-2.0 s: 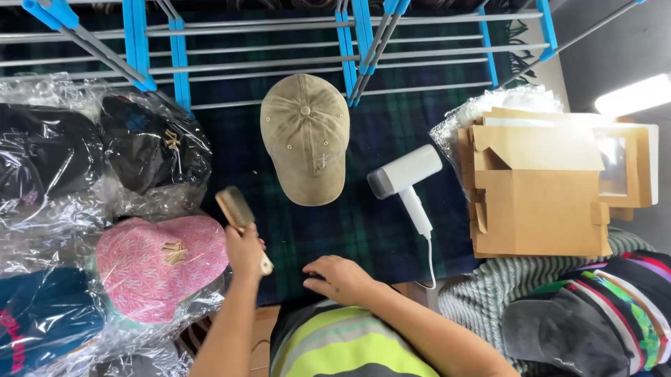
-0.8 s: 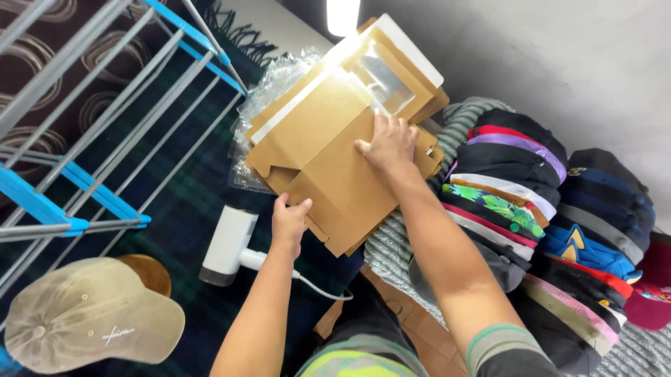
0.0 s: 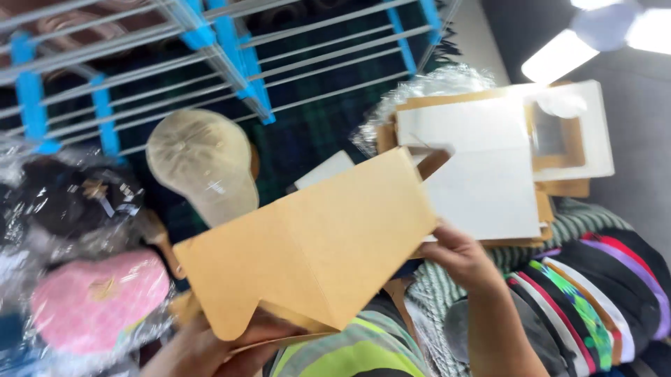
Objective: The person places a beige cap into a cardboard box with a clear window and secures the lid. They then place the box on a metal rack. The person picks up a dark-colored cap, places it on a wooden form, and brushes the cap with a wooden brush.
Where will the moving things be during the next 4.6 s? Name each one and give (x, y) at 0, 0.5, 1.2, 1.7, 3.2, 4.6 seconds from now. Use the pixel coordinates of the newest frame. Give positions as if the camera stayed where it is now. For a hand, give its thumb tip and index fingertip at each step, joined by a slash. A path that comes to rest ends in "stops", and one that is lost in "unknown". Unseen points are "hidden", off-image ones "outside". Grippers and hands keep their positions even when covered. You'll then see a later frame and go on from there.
cardboard box with clear window: (309, 251) (135, 313) (141, 330) (197, 305) (230, 288) (208, 281)
left hand: (282, 329)/(293, 305) outside outside (139, 356)/(142, 374) (194, 280)/(166, 243) (215, 303)/(186, 260)
right hand: (433, 245)/(417, 225) (279, 292)/(288, 236) outside/(218, 286) (266, 317)/(276, 286) (291, 288)/(302, 259) (231, 264)/(218, 258)

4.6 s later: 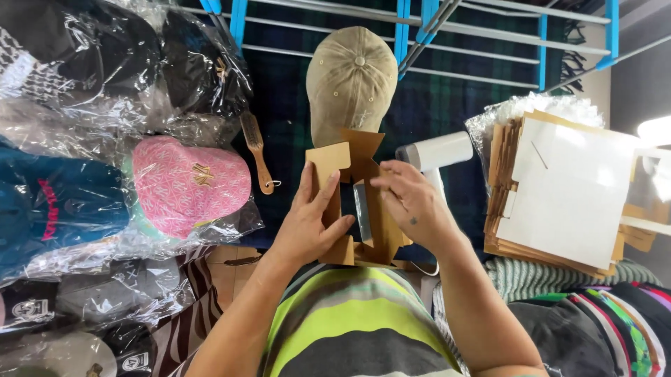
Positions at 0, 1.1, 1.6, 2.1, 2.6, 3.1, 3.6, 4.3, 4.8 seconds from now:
left hand: (355, 222)/(338, 171) (358, 226)/(352, 183) (351, 223)/(333, 175) (345, 221)/(330, 172) (351, 222)/(335, 173) (348, 221)/(333, 170) (353, 214)/(333, 169) (353, 210)/(329, 167) (352, 208)/(328, 166)
right hand: (386, 191)/(374, 181) (395, 227)/(400, 221) (374, 174)/(358, 162) (376, 184)/(353, 183) (368, 195)/(347, 184) (379, 189)/(361, 187) (360, 201)/(358, 189) (370, 237)/(373, 234) (383, 234)/(380, 237)

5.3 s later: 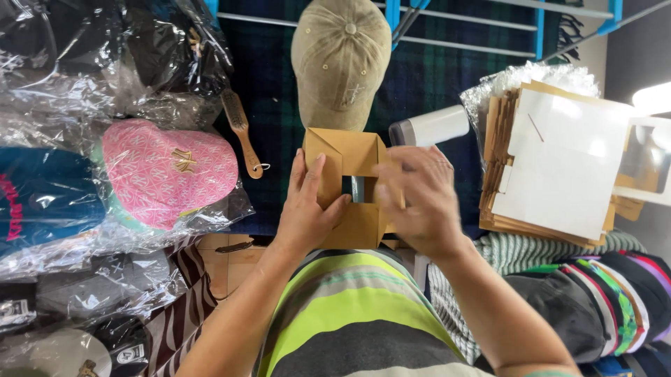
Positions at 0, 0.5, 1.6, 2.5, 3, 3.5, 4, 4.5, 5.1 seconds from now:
cardboard box with clear window: (348, 188) (346, 191) (346, 193) (348, 190) (348, 191) (347, 192) (351, 193) (345, 193) (362, 168)
left hand: (346, 198)/(320, 153) (340, 200)/(325, 162) (337, 204)/(321, 166) (340, 204)/(324, 167) (336, 203)/(320, 167) (337, 203)/(322, 167) (339, 202)/(324, 168) (312, 183)/(298, 163) (281, 226)/(299, 190)
right hand: (382, 185)/(376, 172) (345, 199)/(365, 154) (360, 191)/(374, 148) (357, 189)/(373, 137) (359, 186)/(369, 134) (357, 182)/(356, 153) (357, 178)/(352, 160) (393, 174)/(394, 164) (429, 278)/(422, 228)

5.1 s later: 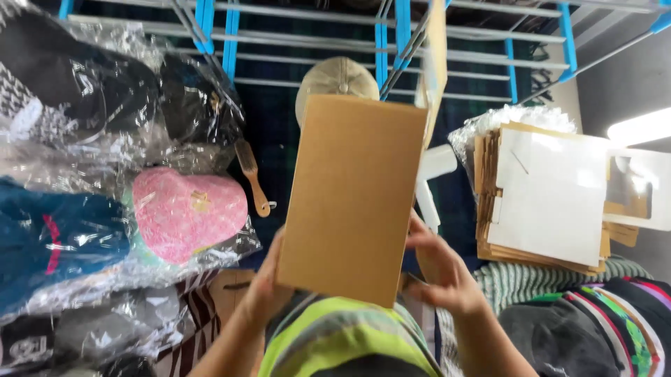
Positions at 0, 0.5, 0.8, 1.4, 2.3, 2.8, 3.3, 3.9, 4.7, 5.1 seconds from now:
cardboard box with clear window: (351, 199) (362, 209) (341, 190) (351, 179) (352, 191) (351, 194) (353, 201) (356, 200) (353, 193) (353, 193)
left hand: (284, 253)/(300, 222) (362, 292)/(338, 244) (372, 264)/(372, 232) (301, 188)/(292, 157) (314, 202)/(294, 190) (292, 195)/(291, 185) (308, 200)/(294, 193) (341, 234)/(334, 202) (360, 245)/(352, 227) (357, 245)/(353, 225)
right hand: (410, 290)/(400, 245) (415, 259)/(394, 223) (392, 182)/(390, 170) (391, 150)/(398, 131) (405, 171)/(418, 176) (403, 188)/(406, 182) (390, 203)/(414, 195) (370, 233)/(381, 195) (364, 245)/(362, 226) (363, 244)/(362, 223)

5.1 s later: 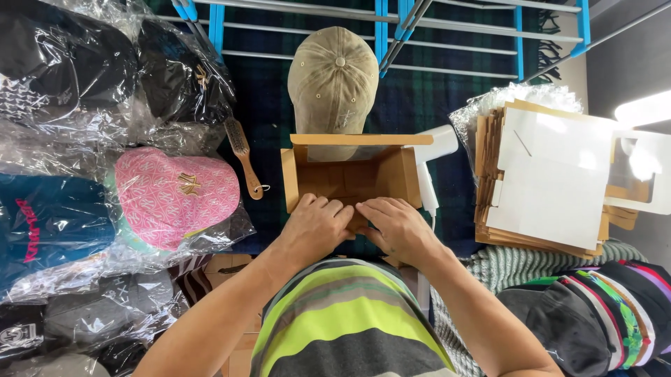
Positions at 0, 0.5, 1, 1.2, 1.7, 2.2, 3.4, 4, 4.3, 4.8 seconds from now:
beige cap: (332, 88) (332, 88) (332, 88) (332, 88) (333, 88) (337, 4) (364, 245) (363, 199) (362, 156) (369, 146)
left hand: (355, 231)/(350, 210) (301, 191)/(291, 167) (284, 116)/(287, 92) (290, 88)/(270, 74) (299, 96)/(292, 89) (288, 42)/outside (293, 197)/(306, 198) (288, 158)/(305, 166) (338, 162)/(338, 135) (331, 145)/(339, 136)
right hand: (360, 230)/(359, 209) (403, 193)/(408, 185) (425, 90)/(419, 82) (375, 100)/(385, 76) (372, 103)/(377, 85) (399, 45)/outside (409, 199)/(400, 187) (395, 158)/(388, 151) (403, 129)/(396, 120) (409, 152)/(404, 139)

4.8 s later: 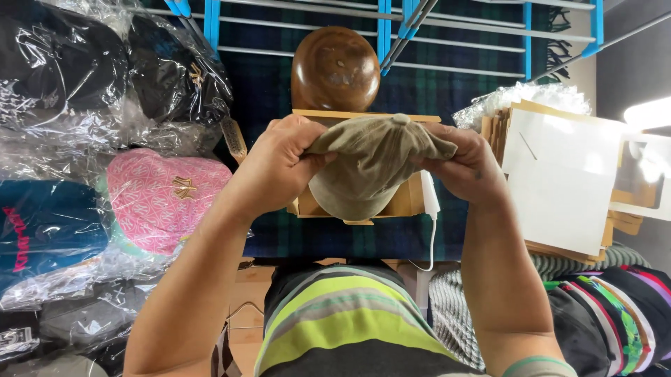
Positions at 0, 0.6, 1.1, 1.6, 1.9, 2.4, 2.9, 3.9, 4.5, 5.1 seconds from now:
beige cap: (369, 162) (369, 194) (366, 191) (361, 191) (362, 186) (384, 203) (365, 239) (364, 206) (360, 197) (357, 201)
left hand: (330, 153)/(339, 143) (331, 189)/(343, 182) (347, 197)/(355, 169) (336, 178)/(338, 172) (343, 178)/(346, 174) (340, 137)/(347, 143) (335, 177)/(339, 185) (331, 167)/(330, 158) (353, 199)/(343, 172) (326, 179)/(336, 173)
right hand: (412, 161)/(407, 147) (400, 196)/(382, 186) (388, 181)/(372, 181) (380, 175)/(372, 164) (390, 170)/(382, 154) (426, 169)/(431, 141) (411, 206)/(415, 198) (407, 211)/(402, 212) (388, 198)/(409, 210) (343, 229)/(361, 236)

